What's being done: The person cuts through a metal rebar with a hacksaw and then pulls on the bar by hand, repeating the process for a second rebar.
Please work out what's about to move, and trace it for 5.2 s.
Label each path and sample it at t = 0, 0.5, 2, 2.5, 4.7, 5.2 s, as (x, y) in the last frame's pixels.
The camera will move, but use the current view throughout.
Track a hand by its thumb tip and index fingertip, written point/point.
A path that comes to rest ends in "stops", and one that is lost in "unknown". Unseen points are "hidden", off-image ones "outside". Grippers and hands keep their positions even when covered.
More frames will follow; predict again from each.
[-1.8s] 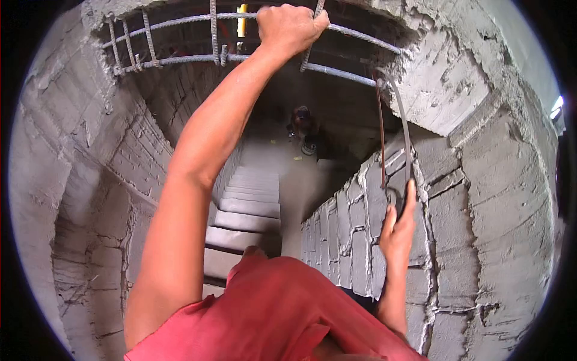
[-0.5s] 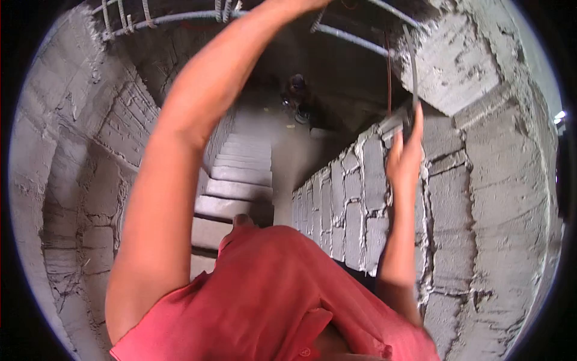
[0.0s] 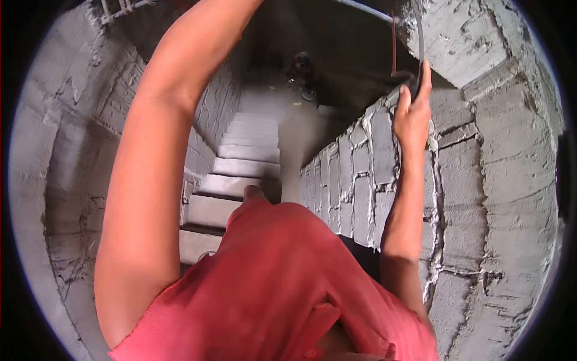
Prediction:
hacksaw with black handle: hidden hidden (419, 38) (424, 70) hidden hidden

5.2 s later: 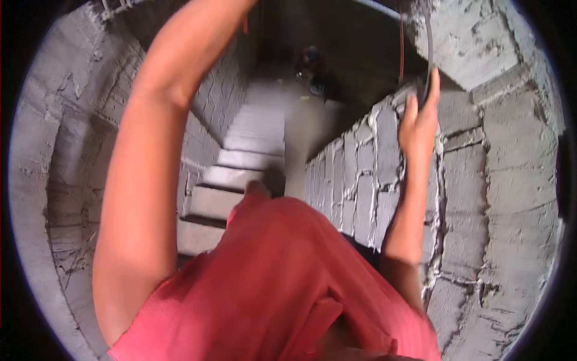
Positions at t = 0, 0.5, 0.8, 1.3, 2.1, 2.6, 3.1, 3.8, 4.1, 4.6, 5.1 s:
hacksaw with black handle: hidden hidden (432, 58) (432, 49) (425, 55) (420, 44) (425, 48) (427, 46) (429, 48) (430, 52) (427, 46)

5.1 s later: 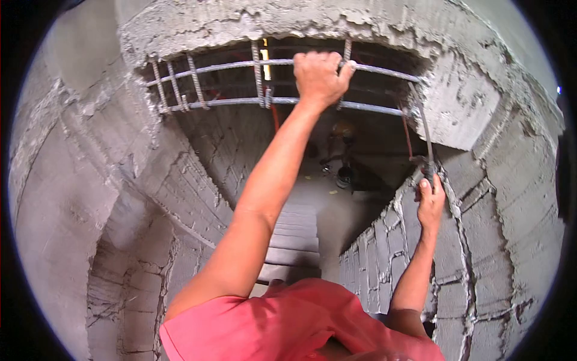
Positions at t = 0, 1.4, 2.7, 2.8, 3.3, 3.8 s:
hacksaw with black handle: (425, 134) (425, 134) (420, 126) (426, 138) (431, 169) (427, 144)
right hand: (424, 177)/(422, 175) (422, 176)/(436, 157) (421, 168)/(434, 139) (427, 189)/(440, 159) (429, 226)/(443, 200) (425, 194)/(437, 167)

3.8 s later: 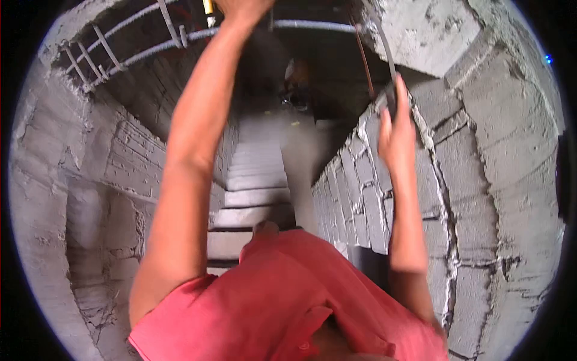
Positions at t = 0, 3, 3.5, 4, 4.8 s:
hacksaw with black handle: (389, 61) hidden hidden (394, 81) (395, 82)

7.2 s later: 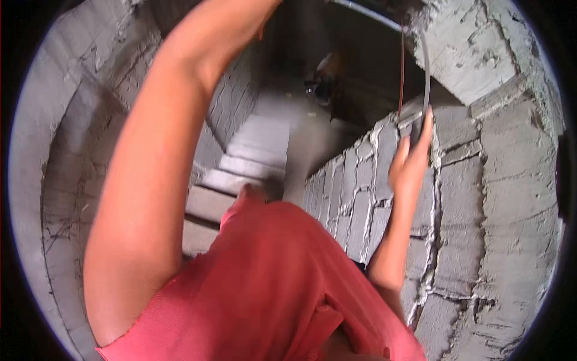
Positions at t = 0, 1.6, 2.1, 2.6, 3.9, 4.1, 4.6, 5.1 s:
hacksaw with black handle: hidden hidden hidden (418, 79) (418, 46) (421, 48) (428, 37) (425, 44)

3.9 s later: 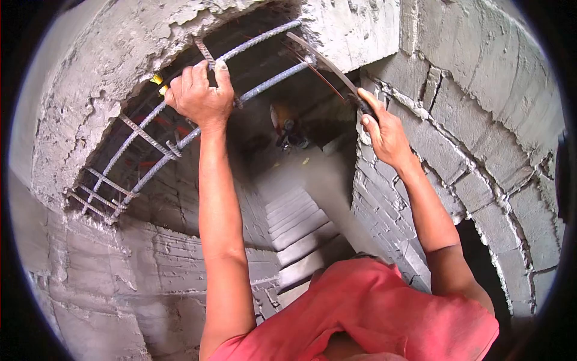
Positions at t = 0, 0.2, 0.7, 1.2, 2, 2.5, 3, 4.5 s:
hacksaw with black handle: (332, 70) (335, 70) (335, 64) (337, 69) (337, 71) (357, 89) (360, 95) (361, 98)
left hand: (220, 62)/(207, 60) (221, 61)/(207, 60) (217, 57)/(205, 61) (244, 84)/(230, 83) (248, 90)/(229, 106) (237, 91)/(229, 106) stops
right hand: (366, 114)/(363, 89) (369, 113)/(363, 85) (363, 91)/(351, 58) (361, 100)/(353, 65) (374, 114)/(363, 79) (388, 139)/(384, 106) (385, 140)/(383, 107) (386, 143)/(385, 111)

